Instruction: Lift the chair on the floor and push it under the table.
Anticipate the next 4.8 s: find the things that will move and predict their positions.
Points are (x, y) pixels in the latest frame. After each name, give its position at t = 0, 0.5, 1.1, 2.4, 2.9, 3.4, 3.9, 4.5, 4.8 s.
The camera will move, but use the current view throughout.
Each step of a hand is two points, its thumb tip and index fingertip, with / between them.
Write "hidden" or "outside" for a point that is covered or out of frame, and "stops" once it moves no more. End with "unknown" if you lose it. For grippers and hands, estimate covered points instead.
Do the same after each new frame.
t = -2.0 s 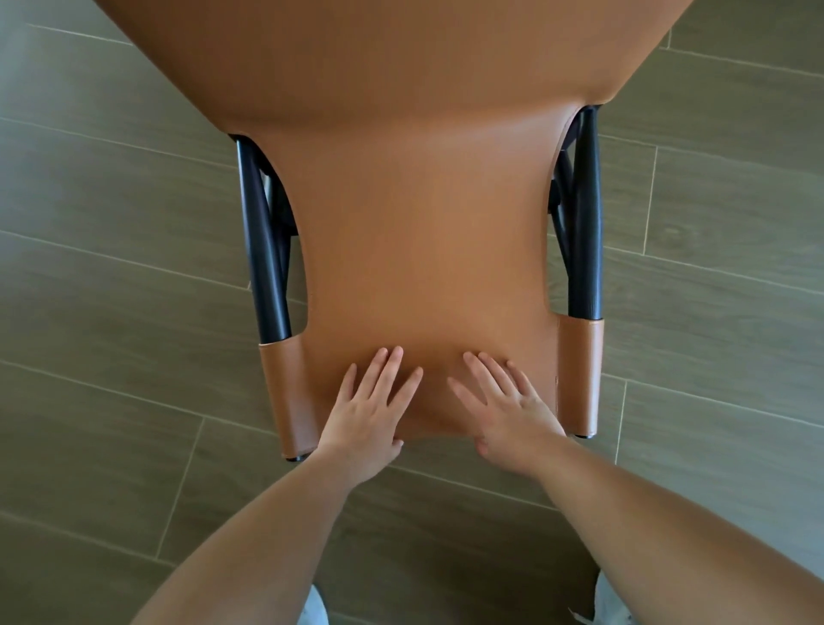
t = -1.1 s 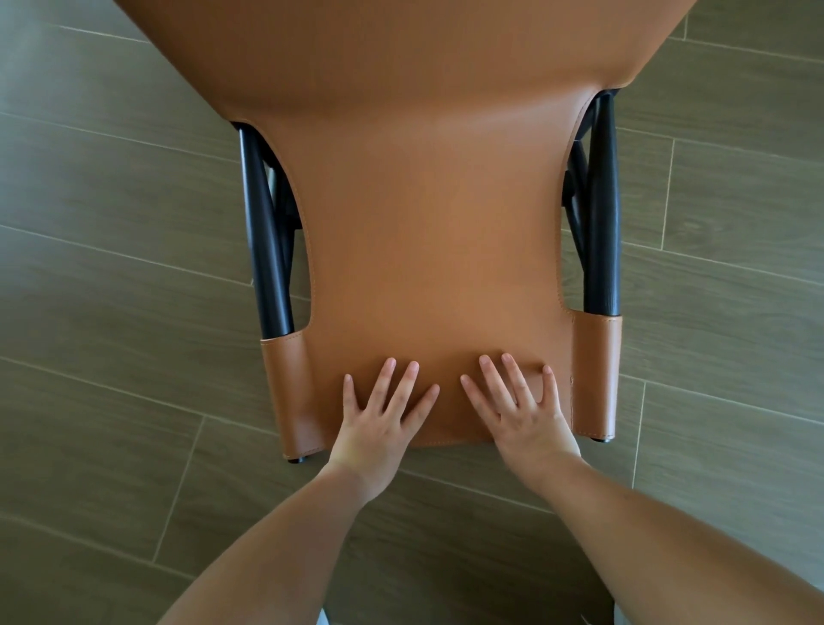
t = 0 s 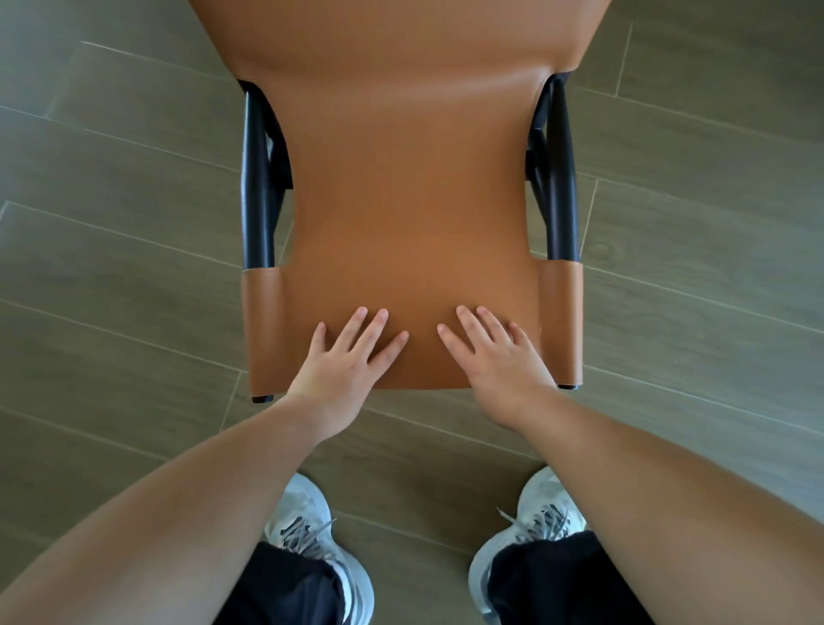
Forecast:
tan leather chair with black frame: (409, 135) outside hidden hidden hidden hidden hidden hidden hidden
left hand: (352, 382)/(399, 326) (307, 272)/(400, 197) outside unknown
right hand: (483, 376)/(442, 318) (538, 269)/(472, 175) outside unknown

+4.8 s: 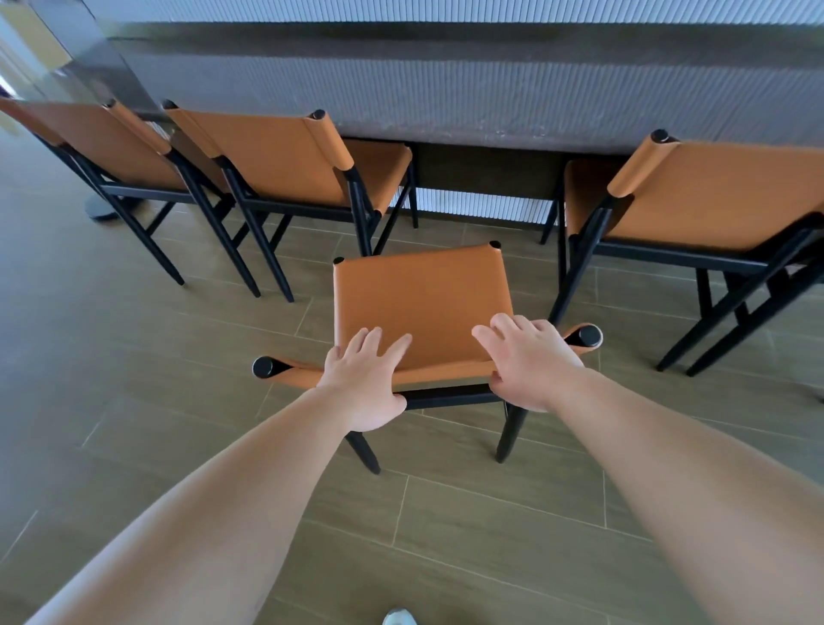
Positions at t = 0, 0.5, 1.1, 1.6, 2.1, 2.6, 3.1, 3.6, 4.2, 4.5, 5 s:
tan leather chair with black frame: (422, 335) (422, 336) (430, 334) (468, 327) (493, 305) (447, 289) (447, 250) (466, 199) (473, 154) (477, 132) (479, 118)
left hand: (399, 393)/(408, 328) (295, 379)/(344, 353) (285, 374)/(322, 363) (317, 349)/(358, 344) (361, 306)/(386, 302) (337, 290)/(345, 293) (340, 240)/(338, 234) (343, 170)/(350, 151) (373, 122)/(372, 95) (383, 106)/(382, 79) (388, 84)/(387, 61)
right hand: (495, 375)/(477, 338) (571, 368)/(516, 341) (581, 352)/(536, 340) (642, 377)/(586, 352) (675, 372)/(620, 347) (608, 363)/(574, 338) (597, 281)/(565, 260) (590, 181)/(578, 157) (591, 114)/(581, 90) (599, 87)/(587, 67) (589, 75)/(583, 53)

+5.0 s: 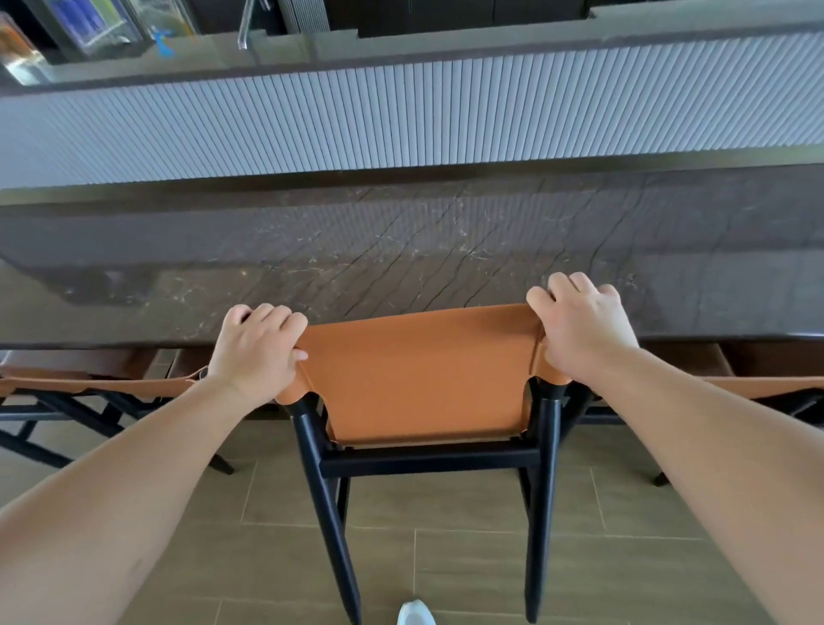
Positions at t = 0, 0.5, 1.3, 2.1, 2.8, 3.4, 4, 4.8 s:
tan leather chair with black frame: (429, 412) (404, 381) (436, 428) (409, 431) (426, 416) (428, 404) (426, 382) (425, 390)
left hand: (294, 356)/(286, 340) (287, 311)/(283, 291) (313, 414)/(317, 408) (268, 402)/(268, 401) (299, 434)/(309, 427) (302, 411)/(310, 406) (305, 390)/(312, 385) (383, 390)/(374, 368)
right hand: (563, 339)/(549, 309) (530, 352)/(525, 320) (568, 383)/(566, 362) (533, 459)/(519, 440) (550, 413)/(543, 404) (559, 420)/(540, 412) (541, 390)/(527, 381) (498, 389)/(503, 372)

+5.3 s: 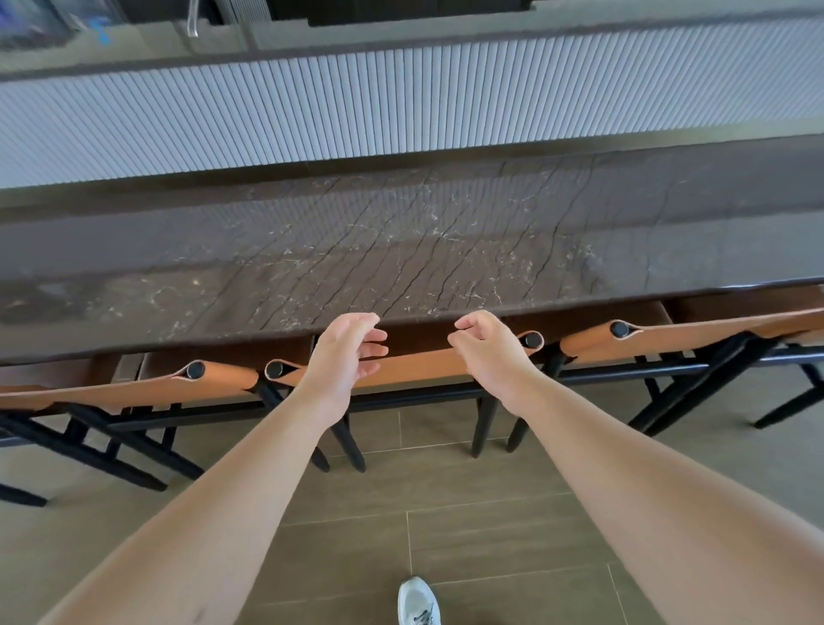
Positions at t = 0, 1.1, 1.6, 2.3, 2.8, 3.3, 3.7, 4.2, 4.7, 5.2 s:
left hand: (371, 318)/(378, 317) outside unknown
right hand: (451, 332)/(453, 321) outside unknown

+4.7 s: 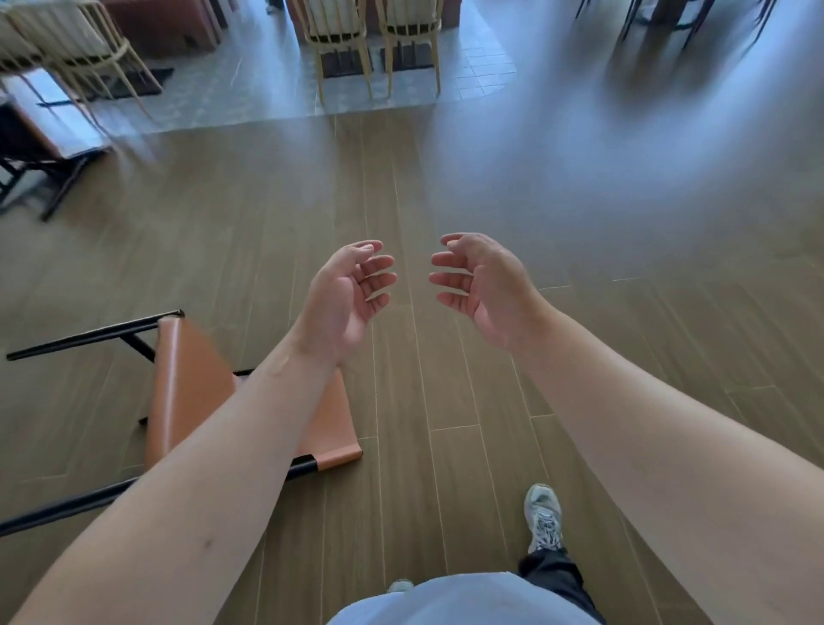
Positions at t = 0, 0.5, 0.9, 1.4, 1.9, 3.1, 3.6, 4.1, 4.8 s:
left hand: (368, 254)/(380, 247) (419, 175)/(427, 168) (339, 163)/(346, 154) (247, 146)/(249, 141) (169, 207)/(167, 196) (207, 241)/(198, 238) (259, 345)/(253, 341) (293, 394)/(287, 394) (351, 411)/(329, 417)
right hand: (451, 247)/(440, 243) (500, 142)/(489, 140) (415, 130)/(402, 134) (294, 107)/(287, 111) (211, 153)/(204, 161) (212, 208)/(205, 221) (260, 314)/(255, 323) (289, 374)/(286, 377) (346, 377)/(328, 389)

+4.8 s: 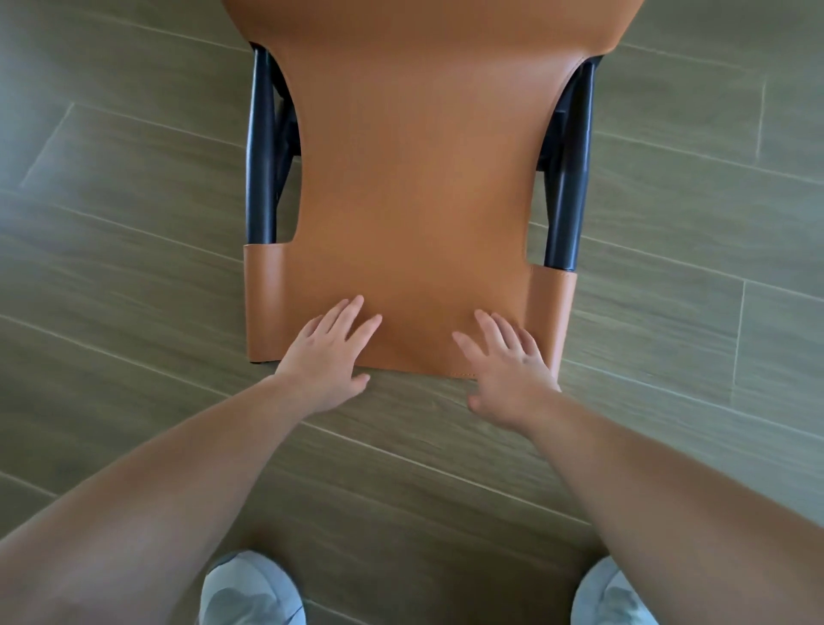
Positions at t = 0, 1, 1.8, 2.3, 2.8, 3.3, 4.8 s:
tan leather chair with black frame: (418, 116) (421, 111) (425, 94) (428, 29) outside outside outside
left hand: (369, 373)/(374, 310) (321, 364)/(360, 306) (314, 360)/(357, 302) (271, 316)/(350, 258) outside unknown
right hand: (473, 391)/(456, 329) (475, 375)/(454, 323) (468, 369)/(433, 316) (516, 322)/(458, 257) outside unknown

